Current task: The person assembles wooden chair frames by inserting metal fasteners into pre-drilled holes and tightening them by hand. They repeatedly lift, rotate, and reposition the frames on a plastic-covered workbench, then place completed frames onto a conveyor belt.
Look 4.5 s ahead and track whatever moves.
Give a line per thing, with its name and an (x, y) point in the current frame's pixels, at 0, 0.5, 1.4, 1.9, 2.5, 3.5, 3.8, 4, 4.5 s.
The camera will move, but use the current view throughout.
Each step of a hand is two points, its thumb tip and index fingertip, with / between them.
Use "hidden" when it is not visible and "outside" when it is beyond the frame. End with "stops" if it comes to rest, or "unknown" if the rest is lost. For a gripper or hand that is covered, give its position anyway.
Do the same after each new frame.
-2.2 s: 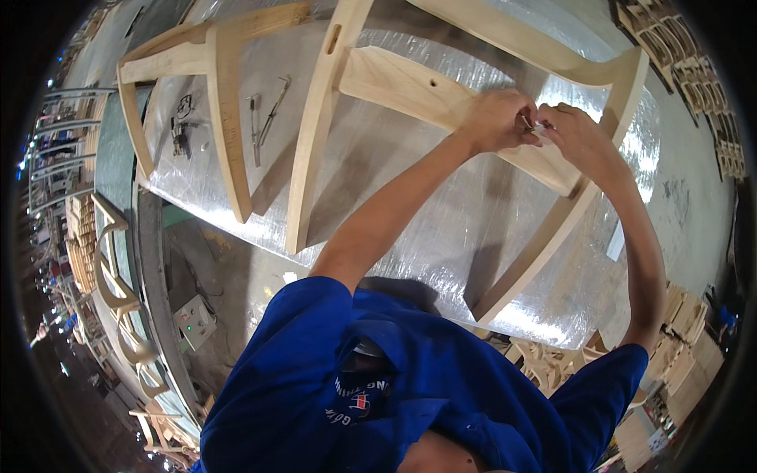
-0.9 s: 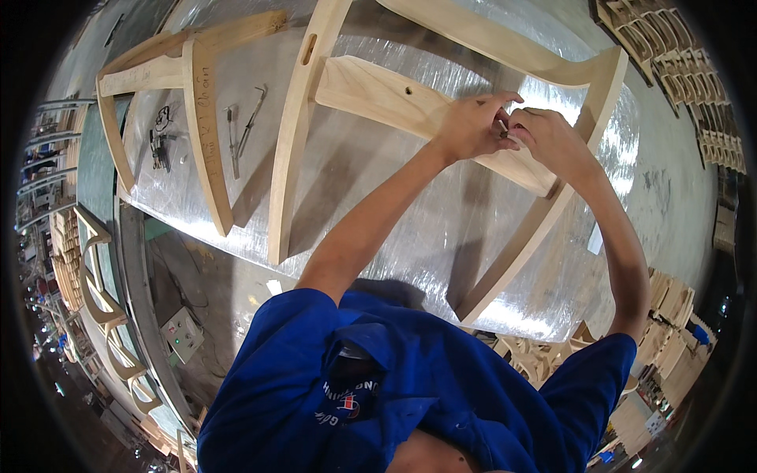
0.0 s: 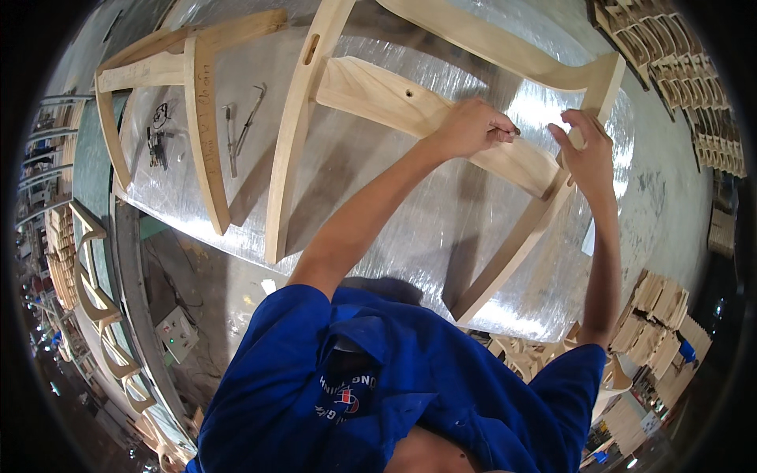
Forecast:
wooden chair back frame: (431, 118) (431, 118) (431, 118) (431, 118) (441, 128) (378, 265) (349, 372) (374, 437) outside
small metal fastener: (513, 131) (509, 130) (519, 133) (476, 157) (428, 184) hidden hidden hidden hidden
left hand: (508, 157)/(504, 133) (513, 142)/(513, 122) (520, 143)/(520, 132) (519, 155)/(523, 148) (428, 195)/(429, 178) (278, 100)/(318, 129) (431, 282)/(425, 307) (516, 443)/(494, 434) outside
right hand: (556, 126)/(566, 117) (570, 203)/(571, 206) (569, 204)/(555, 202) (565, 214)/(563, 204) (567, 154)/(581, 152) (489, 376)/(481, 347) (414, 465)/(407, 444) outside outside

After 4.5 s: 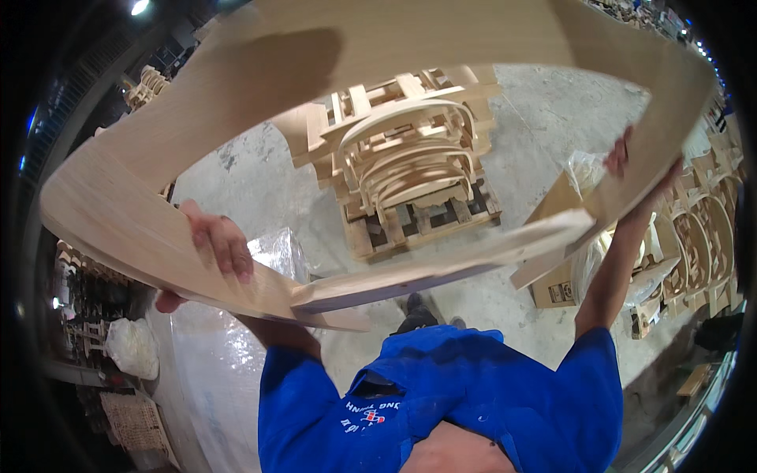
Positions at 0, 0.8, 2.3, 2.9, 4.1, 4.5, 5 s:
wooden chair back frame: (444, 267) (597, 318) (370, 51) (359, 33) (486, 32) hidden hidden
white foam strip: hidden hidden hidden hidden (616, 225) (620, 260) (644, 247)
right hand: (681, 159)/(627, 125) (444, 245)/(470, 229) (479, 85)/(477, 97) (441, 59)/(438, 66) (617, 239)/(620, 245) (622, 264)/(625, 264) (659, 254)/(652, 257)

